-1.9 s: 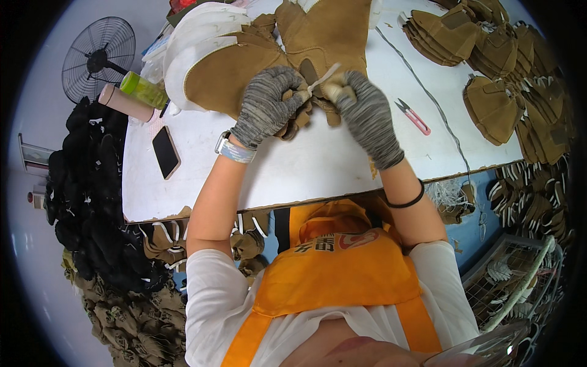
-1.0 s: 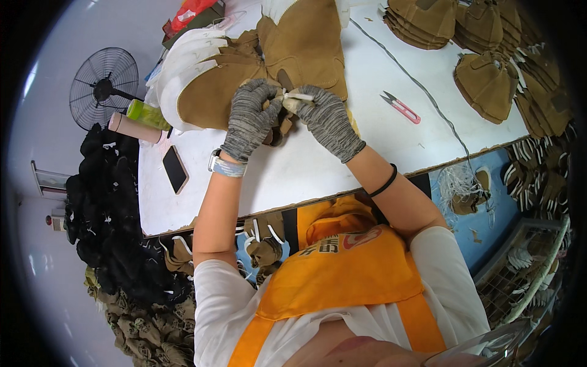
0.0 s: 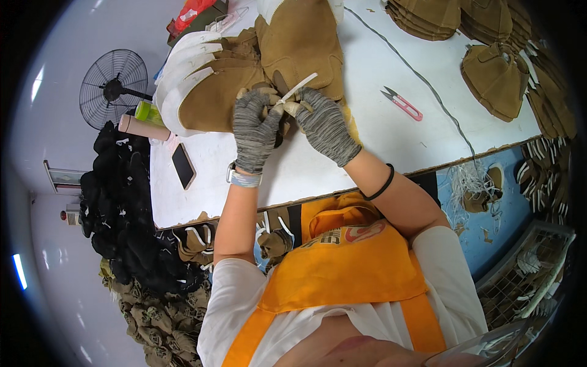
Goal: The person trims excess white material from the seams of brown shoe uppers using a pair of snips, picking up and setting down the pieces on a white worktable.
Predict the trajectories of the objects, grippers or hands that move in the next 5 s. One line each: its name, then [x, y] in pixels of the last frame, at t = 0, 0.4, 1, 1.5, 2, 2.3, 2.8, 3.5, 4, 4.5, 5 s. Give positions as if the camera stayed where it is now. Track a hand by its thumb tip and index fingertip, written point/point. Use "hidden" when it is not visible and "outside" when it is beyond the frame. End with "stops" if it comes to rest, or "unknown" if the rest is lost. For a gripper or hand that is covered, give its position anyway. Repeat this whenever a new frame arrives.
white tie strap: [293, 91] [302, 118] [295, 102] [285, 110] [274, 124] [299, 132] [316, 139] [466, 174] hidden [542, 63] [491, 49]
stack of brown shoe uppers: [301, 41] [301, 41] [301, 41] [294, 31] [302, 31] [296, 37] [302, 40] stops
left hand: [281, 107]/[276, 103] [279, 107]/[276, 97] [267, 105]/[266, 100] [294, 124]/[273, 94] [259, 133]/[262, 116] [288, 144]/[293, 119] [306, 134]/[316, 110] [361, 238]/[370, 235] [456, 66]/[465, 37] [403, 256]/[426, 238] [374, 208]/[383, 181]
right hand: [291, 106]/[288, 102] [293, 116]/[289, 106] [294, 110]/[300, 107] [294, 106]/[292, 96] [309, 105]/[311, 92] [304, 113]/[309, 106] [310, 176]/[312, 166] [518, 172]/[525, 153] unknown

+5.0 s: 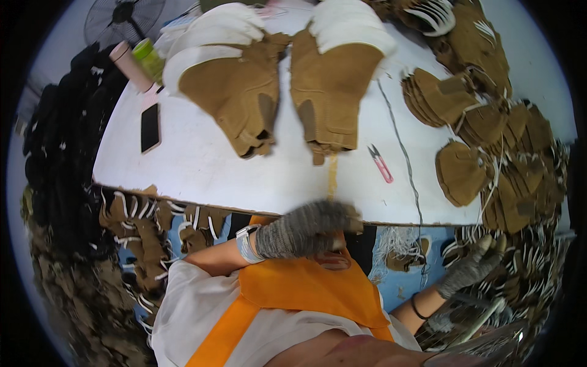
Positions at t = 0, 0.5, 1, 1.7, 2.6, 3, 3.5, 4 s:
stack of brown shoe uppers: [229, 83] [235, 78] [251, 54] [241, 48] [243, 42] stops
stack of brown shoe uppers: [335, 78] [331, 63] [335, 52] [336, 40] [328, 48] [331, 68] stops
brown shoe upper: hidden hidden hidden hidden [248, 84] [235, 99] [259, 125] [269, 126]
left hand: [339, 239]/[354, 219] [269, 147]/[238, 91] [273, 120]/[251, 73] [251, 101]/[245, 78] [221, 94]/[221, 81] [217, 132]/[218, 117] [237, 161]/[245, 152] [261, 174]/[246, 152]
right hand: [486, 236]/[499, 232] [325, 147]/[327, 105] [311, 146]/[317, 123] [296, 93]/[297, 65] [276, 112]/[294, 79] [255, 130]/[284, 87] [363, 118]/[361, 116] [322, 158]/[338, 128]

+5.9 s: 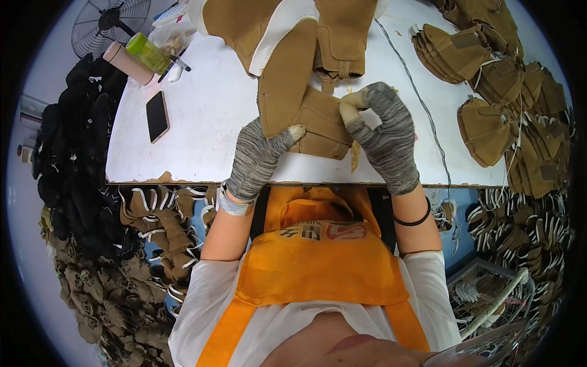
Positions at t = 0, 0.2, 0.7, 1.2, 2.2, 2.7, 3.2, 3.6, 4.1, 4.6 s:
brown shoe upper: [295, 101] [295, 102] [254, 90] [261, 108] [256, 87] [253, 91] [226, 93] [226, 92] [224, 97] [218, 93]
pink thread snips: [404, 124] [404, 124] [404, 124] [404, 124] [404, 124] [404, 124] [404, 124] [404, 124] [404, 124] [388, 118]
left hand: [303, 131]/[298, 122] [301, 133]/[298, 122] [233, 140]/[240, 108] [212, 143]/[229, 117] [232, 129]/[231, 97] [216, 117]/[233, 106] [205, 140]/[200, 106] [222, 147]/[199, 115] [211, 144]/[197, 114] [188, 136]/[198, 112]
right hand: [339, 117]/[344, 108] [328, 119]/[332, 111] [393, 113]/[402, 96] [341, 121]/[323, 99] [354, 123]/[340, 138] [333, 136]/[321, 137] [333, 133]/[328, 122] [333, 135]/[330, 124] [359, 108]/[367, 101] [387, 121]/[394, 117]

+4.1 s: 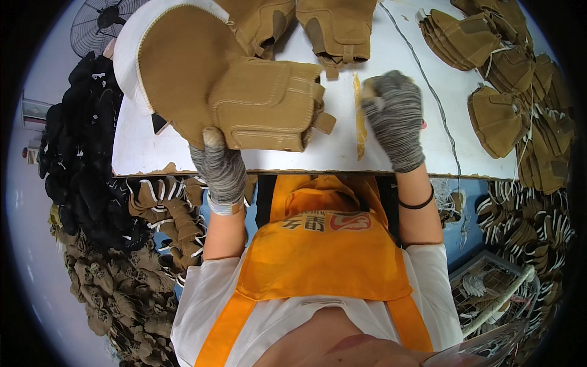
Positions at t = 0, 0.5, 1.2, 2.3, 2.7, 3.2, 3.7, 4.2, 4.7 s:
brown shoe upper: [222, 84] [217, 81] [233, 87] [244, 96] [242, 101] [232, 116] [236, 109] [219, 110] [219, 110]
brown shoe upper: hidden hidden hidden hidden hidden hidden [233, 14] [301, 38] [351, 76]
pink thread snips: [423, 124] [396, 104] [326, 116] [404, 99] [414, 106] stops
left hand: [210, 133]/[196, 103] [188, 125]/[198, 100] [207, 129]/[205, 100] [200, 121]/[216, 102] [205, 128]/[219, 109] [201, 155]/[177, 128] [227, 134]/[209, 118] [239, 92]/[248, 64] [304, 87]/[320, 65]
right hand: [365, 93]/[373, 86] [396, 107]/[403, 104] [333, 124]/[334, 121] [412, 104]/[414, 91] [299, 121]/[294, 137] [297, 80]/[298, 64] [268, 5]/outside [365, 104]/[353, 87] [387, 184]/[396, 149]

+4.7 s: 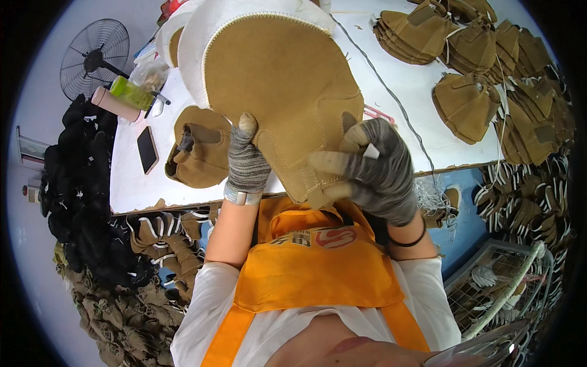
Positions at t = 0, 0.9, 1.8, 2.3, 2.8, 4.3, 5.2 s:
brown shoe upper: [284, 101] [275, 96] [282, 103] [282, 104] [274, 100] [278, 89] [297, 101]
left hand: [247, 119]/[269, 94] [249, 110]/[249, 89] [254, 105]/[270, 95] [251, 108]/[268, 97] [243, 109]/[262, 98] [314, 121]/[319, 100] [313, 157]/[306, 138]
right hand: [331, 193]/[326, 158] [356, 149]/[357, 127] [375, 118]/[374, 107] [334, 149]/[344, 145] [405, 117]/[390, 132] [357, 132]/[349, 127] [349, 125]/[338, 149]

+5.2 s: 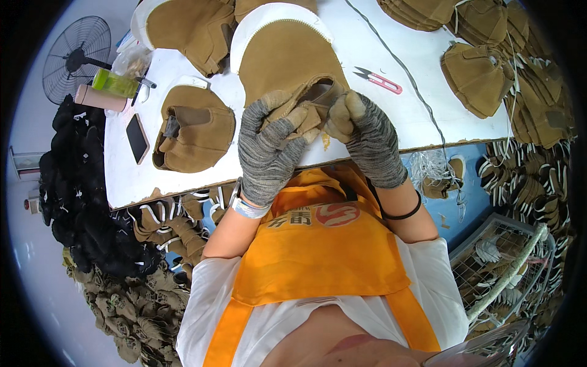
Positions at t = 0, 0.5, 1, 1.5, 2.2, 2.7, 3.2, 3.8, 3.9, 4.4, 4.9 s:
brown shoe upper: [289, 72] [290, 74] [285, 79] [270, 88] [234, 62] [250, 60] [277, 72] [220, 82] [190, 92] [139, 128] [155, 124]
left hand: [311, 133]/[302, 113] [261, 126]/[268, 94] [211, 129]/[250, 101] [204, 142]/[251, 90] [181, 100]/[190, 70] [184, 90]/[204, 57] [218, 102]/[248, 61] [190, 178]/[193, 105] [160, 186]/[163, 115] [131, 188]/[126, 154] [132, 181]/[130, 152]
right hand: [351, 96]/[339, 124] [328, 125]/[324, 110] [284, 142]/[295, 101] [334, 135]/[342, 65] [326, 110]/[321, 106] [332, 91]/[337, 82] [329, 91]/[320, 72] [285, 90]/[282, 55] [255, 77]/[247, 51] [196, 84]/[182, 80] [211, 83]/[198, 72]

